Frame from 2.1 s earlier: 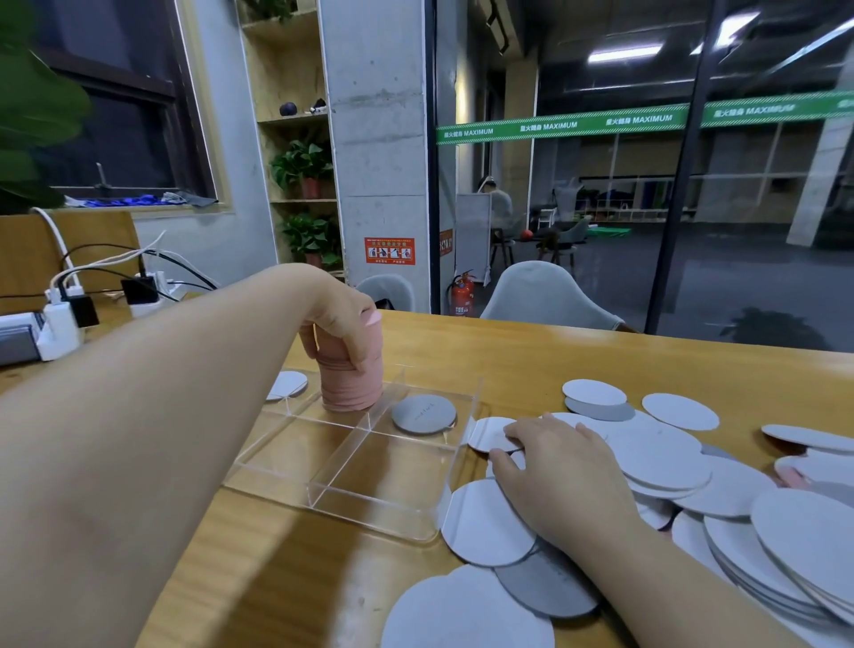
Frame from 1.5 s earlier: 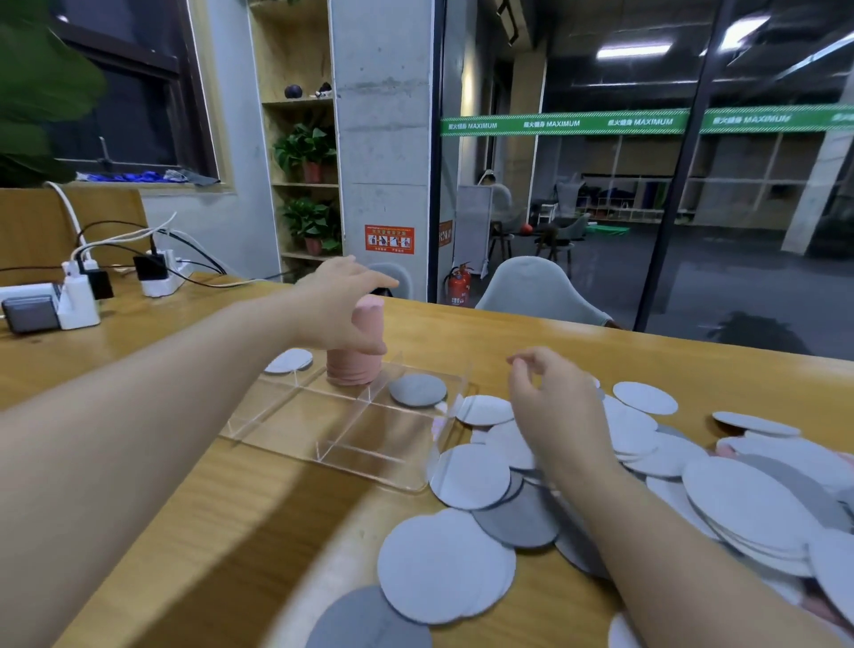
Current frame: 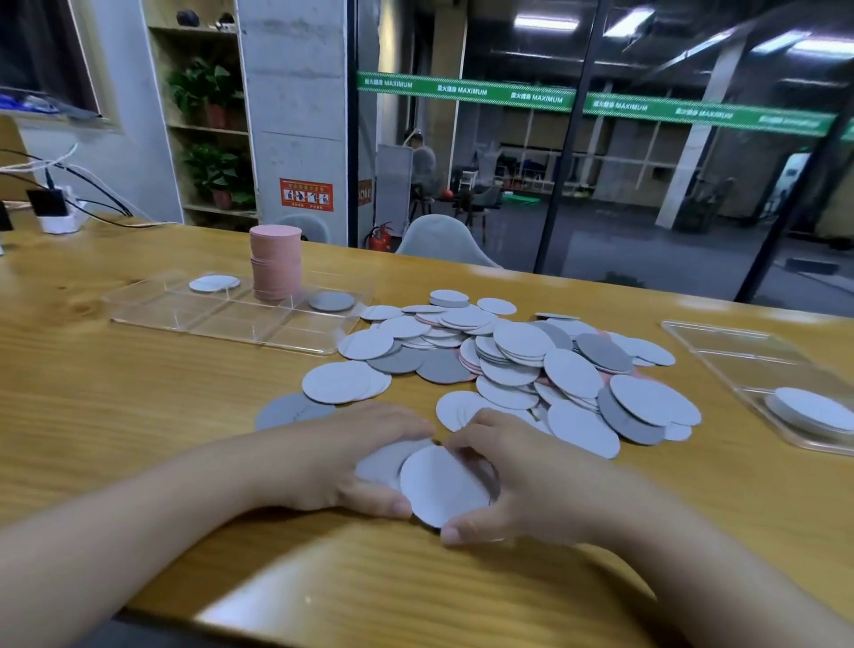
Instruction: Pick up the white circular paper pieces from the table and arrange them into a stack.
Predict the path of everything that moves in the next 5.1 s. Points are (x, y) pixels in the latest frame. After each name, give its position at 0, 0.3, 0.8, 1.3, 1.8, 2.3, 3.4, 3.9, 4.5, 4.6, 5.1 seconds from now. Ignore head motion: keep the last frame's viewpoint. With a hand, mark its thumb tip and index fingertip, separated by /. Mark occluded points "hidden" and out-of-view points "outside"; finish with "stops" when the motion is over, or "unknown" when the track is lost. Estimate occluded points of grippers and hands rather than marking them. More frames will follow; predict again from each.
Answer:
stack of white paper circles: (387, 464) (432, 433) (435, 402) (448, 370) (478, 381) (465, 381) (476, 383) (467, 373) (462, 377) (460, 377) (448, 378)
white paper circle: (443, 485) (491, 450) (510, 413) (507, 378) (482, 381) hidden hidden hidden hidden hidden hidden
small bunch of white paper circles: hidden hidden (568, 453) (568, 453) (568, 453) (576, 442) (510, 391) hidden hidden hidden hidden
white paper circle: hidden hidden hidden hidden hidden hidden hidden (537, 441) (532, 433) (513, 450) (499, 474)
left hand: (414, 508)/(446, 426) (465, 476)/(480, 397) (460, 382)/(459, 376) (438, 327)/(451, 335) (486, 364)/(514, 345) (469, 360)/(509, 340) (503, 363)/(513, 343) (454, 354)/(494, 325) (456, 364)/(507, 336) (452, 362)/(504, 336) (437, 359)/(488, 344)
right hand: (433, 534)/(429, 446) (481, 474)/(489, 413) (516, 392)/(526, 384) (528, 373)/(536, 376) (515, 381)/(518, 380) (577, 479)/(551, 397) (482, 432)/(498, 359) (520, 463)/(510, 394) (514, 439)/(535, 405) (493, 458)/(511, 419) (481, 488)/(468, 432)

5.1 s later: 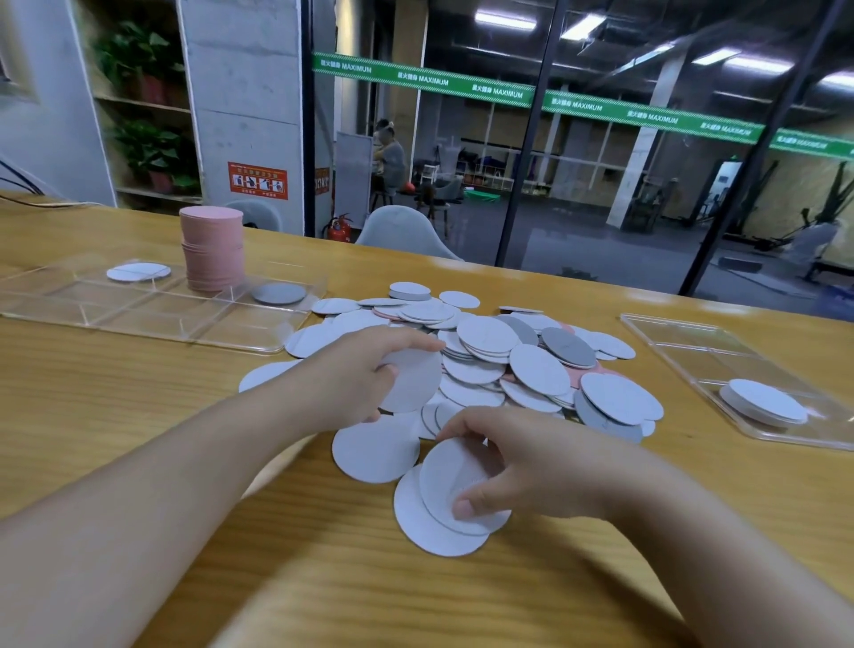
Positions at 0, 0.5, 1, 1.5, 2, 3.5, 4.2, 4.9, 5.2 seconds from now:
stack of white paper circles: (407, 378) (405, 379) (412, 368) (381, 360) (391, 365) (421, 380) (396, 368) stops
white paper circle: (463, 485) (471, 412) hidden hidden hidden hidden hidden hidden hidden
white paper circle: (435, 516) (435, 403) hidden hidden hidden hidden hidden hidden hidden
white paper circle: (375, 448) (375, 448) (375, 448) (373, 447) (442, 392) (448, 399) hidden hidden hidden
white paper circle: hidden (484, 471) (484, 471) (484, 471) (484, 471) (484, 471) (484, 467) (460, 440) (460, 428)
left hand: (395, 357)/(450, 340) (414, 351)/(455, 348) (410, 362)/(450, 309) (362, 345)/(409, 323) (379, 351)/(433, 325) (439, 367)/(465, 342) (385, 345)/(429, 325) stops
right hand: (444, 502)/(429, 438) (469, 392)/(484, 399) (447, 390)/(454, 357) (373, 461)/(378, 401) (447, 408)/(458, 391) (466, 385)/(468, 376) (476, 512)/(466, 408) (462, 431)/(465, 433) (466, 424)/(449, 413)

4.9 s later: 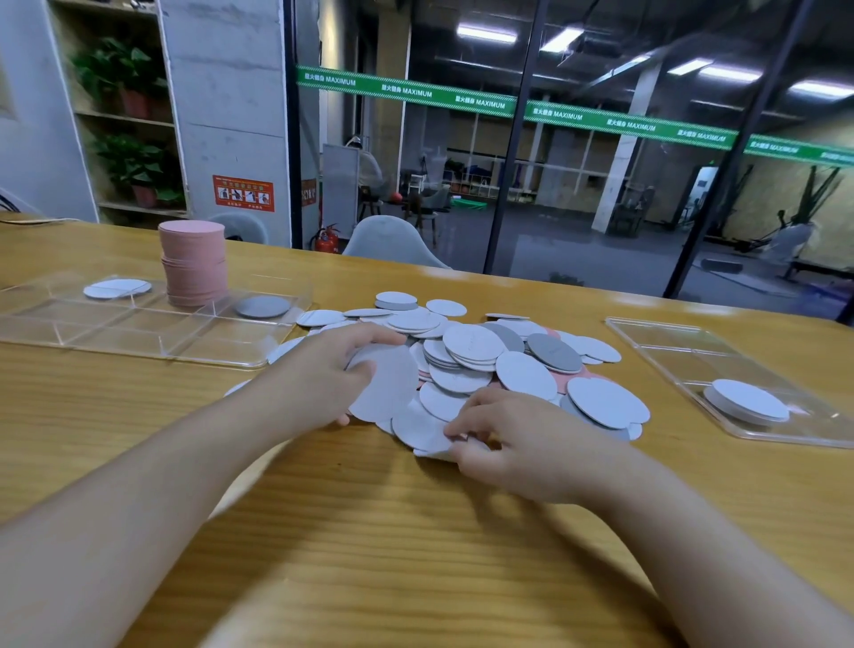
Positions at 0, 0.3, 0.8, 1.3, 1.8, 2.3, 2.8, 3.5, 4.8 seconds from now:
stack of white paper circles: (380, 382) (381, 383) (392, 391) (411, 403) (363, 375) (356, 373) (357, 374) (359, 374) (292, 332)
white paper circle: (447, 450) (446, 438) (461, 397) hidden hidden hidden hidden hidden hidden
left hand: (371, 355)/(411, 336) (373, 355)/(413, 339) (387, 362)/(429, 347) (426, 386)/(457, 353) (361, 353)/(394, 328) (353, 351)/(387, 327) (355, 350)/(388, 327) (358, 351)/(393, 329) (292, 317)/(314, 290)
right hand: (448, 442)/(452, 443) (452, 434)/(436, 423) (456, 396)/(461, 341) (436, 392)/(446, 377) (416, 424)/(436, 390) (427, 391)/(428, 405) (438, 404)/(450, 409) (443, 400)/(458, 411) (362, 395)/(360, 381)

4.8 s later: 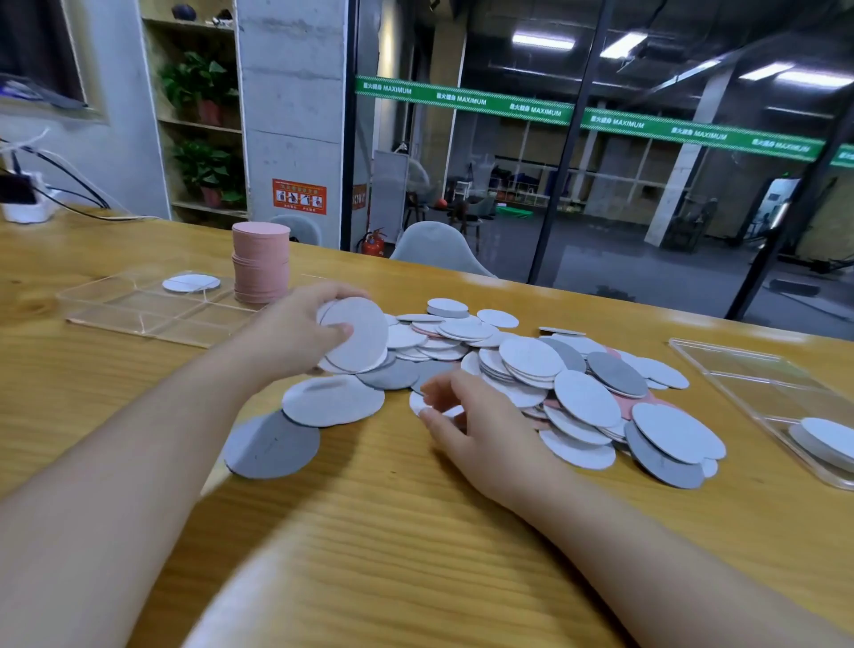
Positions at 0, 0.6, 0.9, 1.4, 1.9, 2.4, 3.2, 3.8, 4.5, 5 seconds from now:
stack of white paper circles: (352, 335) (388, 365) (390, 366) (389, 367) (385, 359) (406, 388) (391, 382) (399, 385) (437, 400) (453, 400)
overlapping white paper circles: (332, 399) (332, 399) (366, 448) (367, 446) (382, 434) (430, 390) hidden hidden hidden hidden
white paper circle: (432, 402) (432, 402) hidden hidden hidden hidden (437, 410) (476, 406) (442, 402) hidden
left hand: (354, 320)/(376, 295) (385, 352)/(401, 325) (388, 350)/(404, 324) (387, 347)/(403, 321) (384, 341)/(403, 317) (418, 337)/(447, 342) (395, 363)/(427, 327) (403, 363)/(436, 338) (447, 392)/(479, 354) (445, 381)/(492, 352)
right hand: (419, 404)/(417, 389) (400, 444)/(417, 401) (369, 461)/(414, 416) (352, 456)/(400, 410) (383, 436)/(392, 370) (447, 389)/(459, 367) (435, 418)/(451, 409) (494, 402)/(489, 411) (460, 383)/(471, 372) (524, 358)/(501, 345)

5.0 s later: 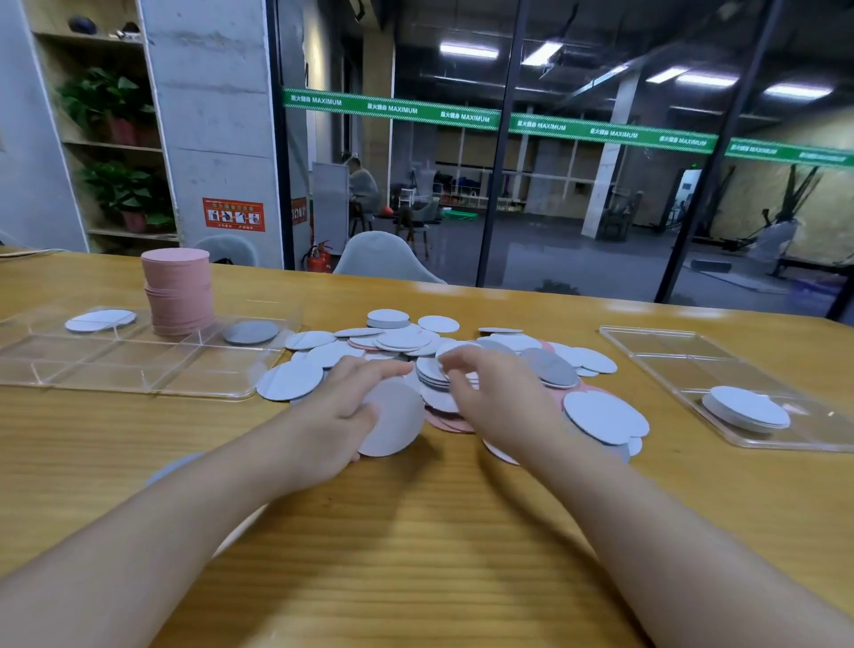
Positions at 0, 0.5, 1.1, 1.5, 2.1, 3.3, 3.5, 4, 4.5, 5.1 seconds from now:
stack of white paper circles: (387, 415) (384, 415) (383, 416) (384, 416) (367, 410) (385, 417) (385, 417) stops
small bunch of white paper circles: (465, 360) (465, 360) (463, 366) (465, 371) (412, 406) hidden hidden hidden hidden hidden
white paper circle: hidden hidden hidden hidden (481, 375) (481, 375) (481, 375) (479, 374) (441, 399) (395, 418)
left hand: (377, 396)/(421, 362) (379, 397)/(415, 363) (381, 395)/(417, 363) (381, 395)/(417, 363) (363, 373)/(380, 354) (373, 408)/(398, 338) (375, 404)/(391, 335) (379, 405)/(408, 346) (379, 403)/(403, 347) (392, 405)/(410, 347)
right hand: (455, 363)/(433, 353) (488, 401)/(506, 352) (439, 378)/(469, 338) (441, 386)/(465, 336) (377, 455)/(399, 348) (413, 408)/(393, 372) (418, 402)/(393, 363) (464, 388)/(489, 353) (456, 378)/(453, 392) (483, 423)/(479, 401)

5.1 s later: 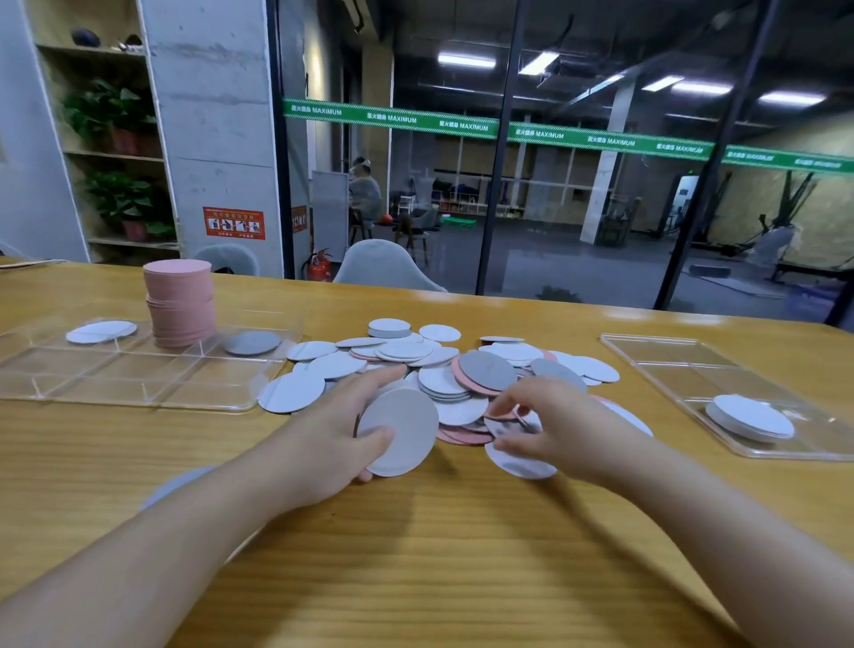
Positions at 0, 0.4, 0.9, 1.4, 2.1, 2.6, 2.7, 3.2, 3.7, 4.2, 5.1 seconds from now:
stack of white paper circles: (396, 430) (411, 438) (405, 433) (426, 442) (418, 438) (408, 435) (408, 437) (424, 450) (423, 451) (423, 450) (406, 445)
white paper circle: (514, 426) (532, 430) (508, 421) (433, 445) hidden hidden hidden hidden hidden hidden hidden
white paper circle: (519, 460) (519, 460) (519, 460) (515, 454) (508, 446) (494, 429) (472, 431) (428, 455) hidden hidden hidden
white paper circle: hidden hidden hidden hidden hidden hidden hidden hidden (537, 421) (540, 423) (468, 450)
left hand: (396, 418)/(414, 360) (411, 431)/(431, 366) (402, 421)/(428, 375) (422, 434)/(448, 381) (414, 432)/(438, 380) (409, 428)/(425, 371) (411, 436)/(424, 371) (429, 455)/(447, 383) (430, 451)/(446, 387) (427, 450)/(445, 385) (424, 444)/(430, 378)
right hand: (487, 436)/(483, 412) (510, 432)/(514, 428) (527, 393)/(527, 415) (455, 433)/(466, 441) (521, 439)/(535, 460) (514, 390)/(510, 409) (500, 405)/(497, 421) (490, 414)/(481, 396) (540, 432)/(556, 433) (569, 418)/(581, 435) (493, 414)/(495, 431)

